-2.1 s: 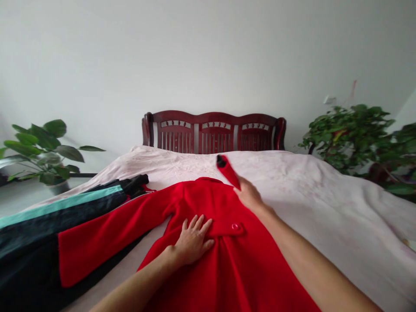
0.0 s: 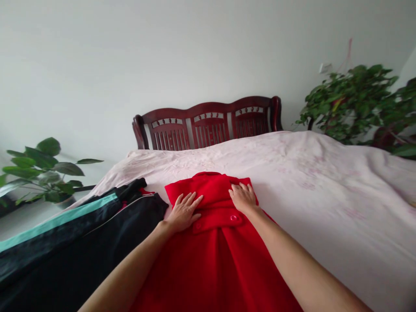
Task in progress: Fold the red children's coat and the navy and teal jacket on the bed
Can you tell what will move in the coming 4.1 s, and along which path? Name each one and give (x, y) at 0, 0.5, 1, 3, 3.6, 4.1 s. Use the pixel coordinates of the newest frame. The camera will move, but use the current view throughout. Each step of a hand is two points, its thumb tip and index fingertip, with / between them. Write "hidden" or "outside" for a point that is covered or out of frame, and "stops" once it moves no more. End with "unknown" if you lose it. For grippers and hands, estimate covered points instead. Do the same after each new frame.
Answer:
red children's coat: (214, 243) (216, 247) (231, 287) (214, 221) (211, 230) (215, 242)
right hand: (230, 188)/(230, 183) (298, 243)/(290, 233) (318, 311)/(293, 268) (235, 186)/(238, 192) (240, 187)/(235, 182) (289, 247)/(276, 242)

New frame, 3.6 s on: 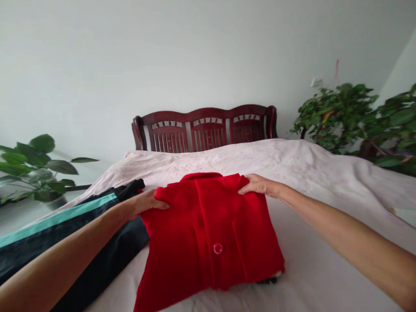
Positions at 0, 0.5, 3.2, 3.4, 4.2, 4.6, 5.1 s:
red children's coat: (209, 232) (214, 244) (222, 251) (219, 252) stops
left hand: (172, 205)/(175, 201) (155, 262)/(169, 261) (173, 246)/(170, 241) (167, 236)/(159, 223) (182, 263)/(181, 238) (170, 300)/(174, 265) (170, 299)/(174, 265)
right hand: (239, 191)/(234, 186) (283, 248)/(271, 243) unknown

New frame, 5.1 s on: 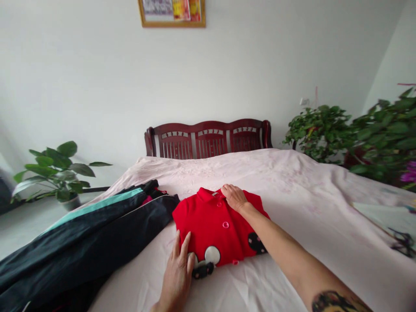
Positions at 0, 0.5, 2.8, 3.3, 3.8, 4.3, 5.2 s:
red children's coat: (220, 227) (220, 227) hidden hidden (297, 192) stops
right hand: (227, 193)/(222, 194) (228, 204)/(224, 196) unknown

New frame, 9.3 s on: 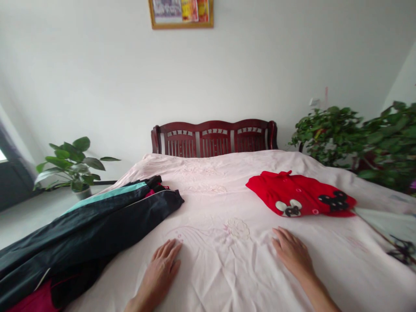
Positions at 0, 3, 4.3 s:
navy and teal jacket: (98, 225) (151, 220) (227, 248)
left hand: (176, 260)/(182, 244) (181, 223)/(181, 208) (147, 226)/(156, 222)
right hand: (277, 239)/(274, 230) (278, 245)/(274, 237) (285, 223)/(282, 216)

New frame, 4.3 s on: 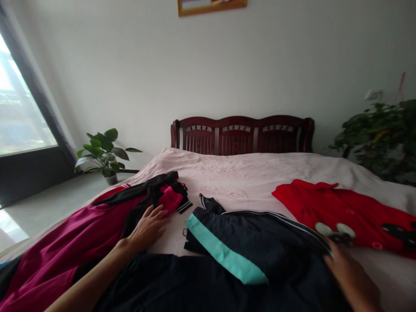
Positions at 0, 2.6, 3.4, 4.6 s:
navy and teal jacket: (244, 260) (213, 247) (225, 250) (209, 239)
left hand: (162, 226)/(170, 221) (154, 177)/(160, 170) (174, 211)/(174, 209) (132, 285)/(157, 256)
right hand: (327, 252)/(321, 241) (289, 262)/(273, 261) (277, 216)/(280, 212) (300, 256)/(277, 235)

